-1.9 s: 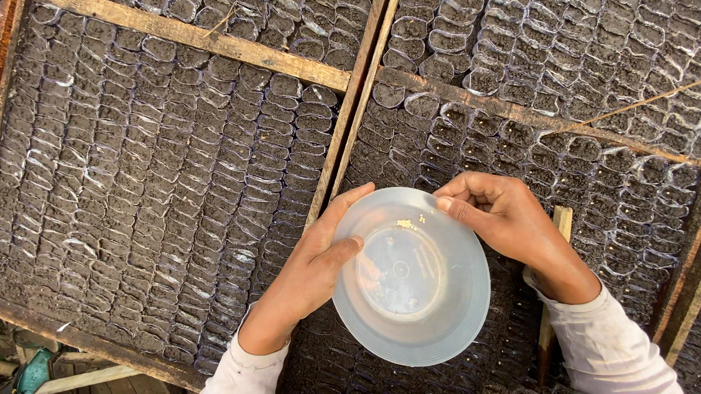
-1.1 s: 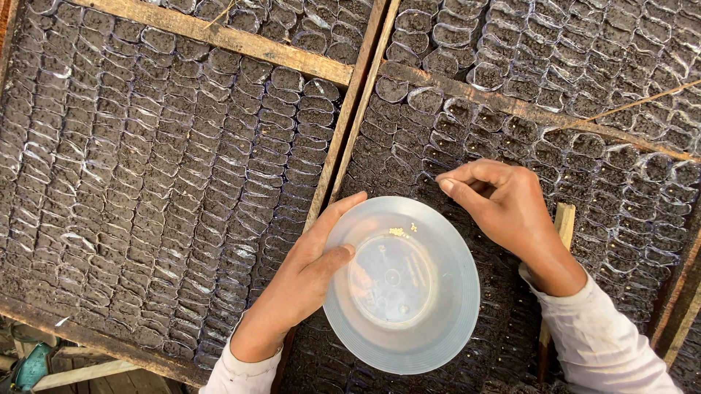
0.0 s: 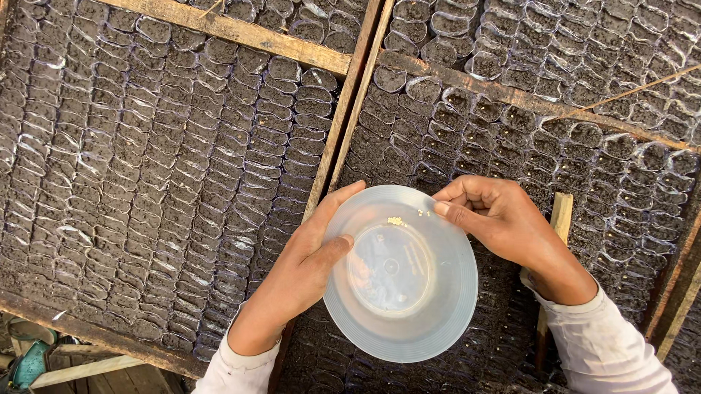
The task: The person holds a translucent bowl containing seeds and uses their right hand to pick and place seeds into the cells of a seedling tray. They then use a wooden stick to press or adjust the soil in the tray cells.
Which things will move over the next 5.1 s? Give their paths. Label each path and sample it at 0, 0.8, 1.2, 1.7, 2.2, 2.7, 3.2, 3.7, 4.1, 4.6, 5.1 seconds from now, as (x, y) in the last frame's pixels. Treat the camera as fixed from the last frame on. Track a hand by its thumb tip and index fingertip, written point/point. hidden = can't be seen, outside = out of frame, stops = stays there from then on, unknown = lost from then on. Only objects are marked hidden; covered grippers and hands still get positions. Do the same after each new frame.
translucent plastic bowl: (399, 274) (392, 274) (391, 276) (381, 283) (388, 286) (382, 301) (391, 301) (389, 301) (388, 301) (373, 307) (382, 316)
left hand: (345, 241)/(364, 186) (339, 241)/(360, 186) (338, 243)/(359, 186) (329, 250)/(346, 198) (334, 253)/(352, 198) (327, 271)/(347, 214) (337, 268)/(358, 212) (336, 267)/(357, 212) (336, 267)/(355, 213) (319, 278)/(338, 221) (332, 281)/(349, 226)
right hand: (436, 207)/(431, 211) (435, 205)/(436, 218) (433, 203)/(434, 220) (437, 186)/(437, 191) (427, 223)/(428, 216) (431, 201)/(430, 205) (431, 216)/(426, 216) (431, 229)/(426, 228) (425, 237)/(424, 233) (428, 214)/(426, 217) (417, 248)/(418, 241)

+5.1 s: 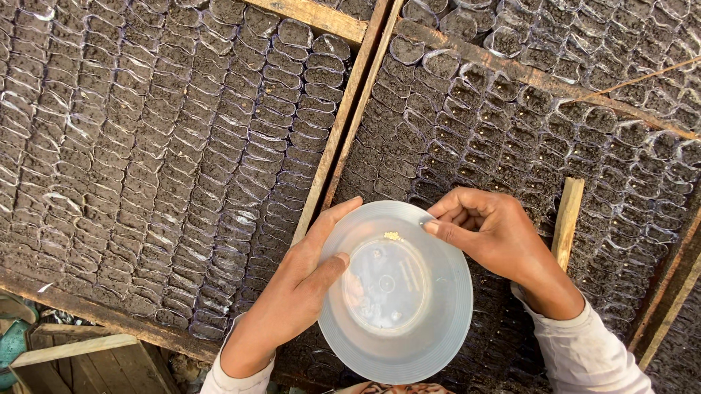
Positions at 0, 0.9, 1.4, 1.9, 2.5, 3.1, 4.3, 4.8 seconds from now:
translucent plastic bowl: (394, 292) (386, 308) (381, 325) (396, 333) (391, 338) (390, 348) (391, 348) (381, 359)
left hand: (343, 256)/(362, 201) (333, 272)/(356, 216) (327, 293)/(350, 236) (342, 298)/(366, 240) (337, 305)/(354, 247) (333, 315)/(352, 256) (334, 316)/(353, 255) (324, 327)/(343, 267)
right hand: (427, 227)/(428, 221) (431, 220)/(427, 223) (427, 232)/(427, 241) (416, 267)/(409, 248) (420, 260)/(419, 260) (422, 249)/(416, 243) (420, 261)/(413, 260) (424, 264)/(426, 274)

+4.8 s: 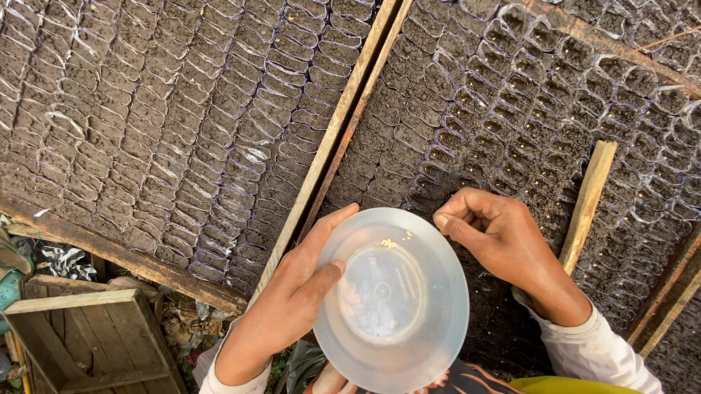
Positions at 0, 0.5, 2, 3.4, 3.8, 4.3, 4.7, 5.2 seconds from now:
translucent plastic bowl: (391, 301) (387, 308) (376, 318) (384, 336) (384, 338) (369, 350) (372, 361) (373, 378)
left hand: (334, 265)/(358, 209) (333, 271)/(355, 214) (319, 287)/(338, 228) (326, 304)/(347, 242) (326, 306)/(349, 245) (310, 320)/(330, 259) (311, 332)/(334, 266) (316, 345)/(337, 282)
right hand: (439, 219)/(440, 230) (438, 206)/(433, 207) (428, 219)/(425, 219) (413, 256)/(413, 246) (410, 265)/(413, 260) (415, 243)/(413, 245) (407, 266)/(403, 259) (407, 280)/(407, 287)

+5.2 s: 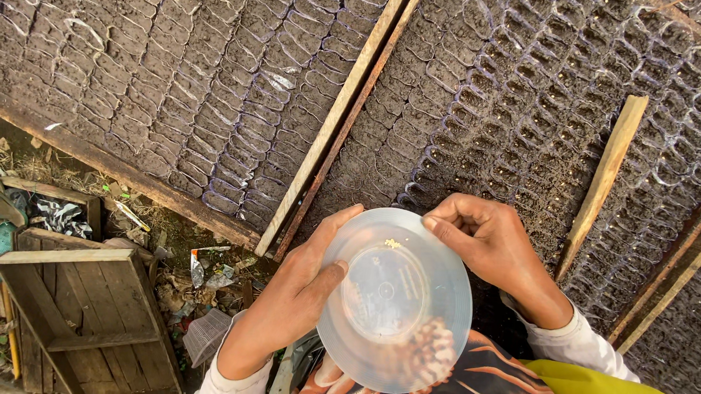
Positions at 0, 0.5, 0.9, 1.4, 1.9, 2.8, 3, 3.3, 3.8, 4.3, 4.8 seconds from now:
translucent plastic bowl: (394, 301) (387, 302) (390, 303) (377, 314) (379, 328) (360, 329) (357, 331) (352, 334) (342, 335) (346, 330) (361, 319)
left hand: (337, 266)/(362, 208) (332, 266)/(356, 210) (336, 268)/(363, 209) (321, 280)/(350, 222) (326, 291)/(355, 233) (306, 293)/(337, 233) (303, 294)/(333, 234) (299, 297)/(328, 238) (288, 300)/(318, 239) (291, 294)/(319, 237) (309, 286)/(334, 230)
right hand: (428, 221)/(427, 229) (435, 199)/(431, 201) (410, 244)/(419, 237) (422, 209)/(421, 209) (392, 270)/(392, 242) (400, 256)/(395, 247) (401, 255)/(395, 250) (396, 264)/(393, 258) (408, 257)/(408, 263) (435, 216)/(433, 217) (415, 219)/(408, 216)

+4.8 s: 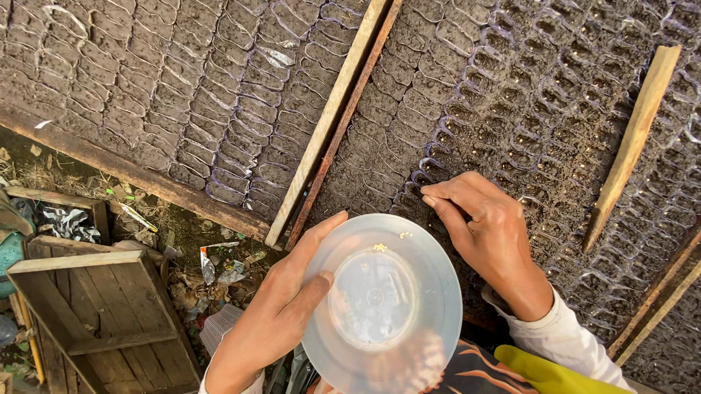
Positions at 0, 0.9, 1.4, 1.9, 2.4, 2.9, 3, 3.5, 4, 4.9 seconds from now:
translucent plastic bowl: (381, 306) (380, 316) (373, 325) (377, 334) (370, 342) (372, 348) (371, 349) (366, 353) (360, 355) (359, 361)
left hand: (324, 275)/(346, 215) (320, 285)/(345, 223) (314, 294)/(339, 231) (320, 301)/(347, 239) (311, 309)/(337, 247) (315, 315)/(342, 251) (313, 316)/(341, 252) (306, 320)/(334, 255) (303, 322)/(329, 260) (303, 327)/(330, 264)
right hand: (431, 198)/(423, 195) (421, 234)/(420, 243) (425, 212)/(421, 212) (409, 254)/(408, 247) (418, 221)/(413, 221) (402, 265)/(399, 259) (401, 262)/(401, 261) (406, 262)/(401, 261) (411, 255)/(412, 266) (394, 274)/(395, 272)

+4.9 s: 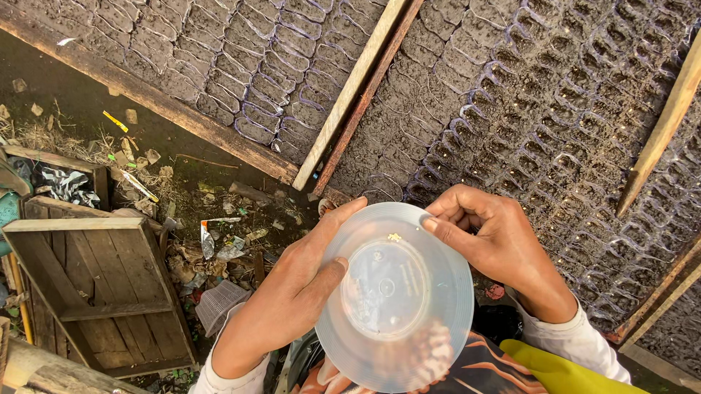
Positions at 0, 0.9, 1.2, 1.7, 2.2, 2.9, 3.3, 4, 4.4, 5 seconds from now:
translucent plastic bowl: (394, 298) (387, 310) (377, 312) (364, 321) (375, 326) (371, 314) (340, 301) (359, 246) (389, 162) (393, 11)
pointed wooden stick: (669, 117) (669, 117) (669, 117) (669, 117) (669, 117) (669, 117) (669, 117) (669, 117) (627, 102) outside
left hand: (337, 262)/(367, 202) (330, 275)/(359, 212) (320, 277)/(349, 216) (310, 285)/(338, 226) (323, 288)/(355, 230) (316, 278)/(347, 217) (278, 277)/(305, 210) (294, 224)/(314, 157) (333, 143)/(318, 72) (356, 11)/outside
right hand: (426, 223)/(426, 222) (411, 240)/(419, 233) (426, 220)/(426, 228) (427, 217)/(424, 220) (394, 258)/(394, 245) (413, 240)/(411, 238) (426, 221)/(425, 226) (598, 131)/(596, 127) (623, 92)/(656, 83) outside

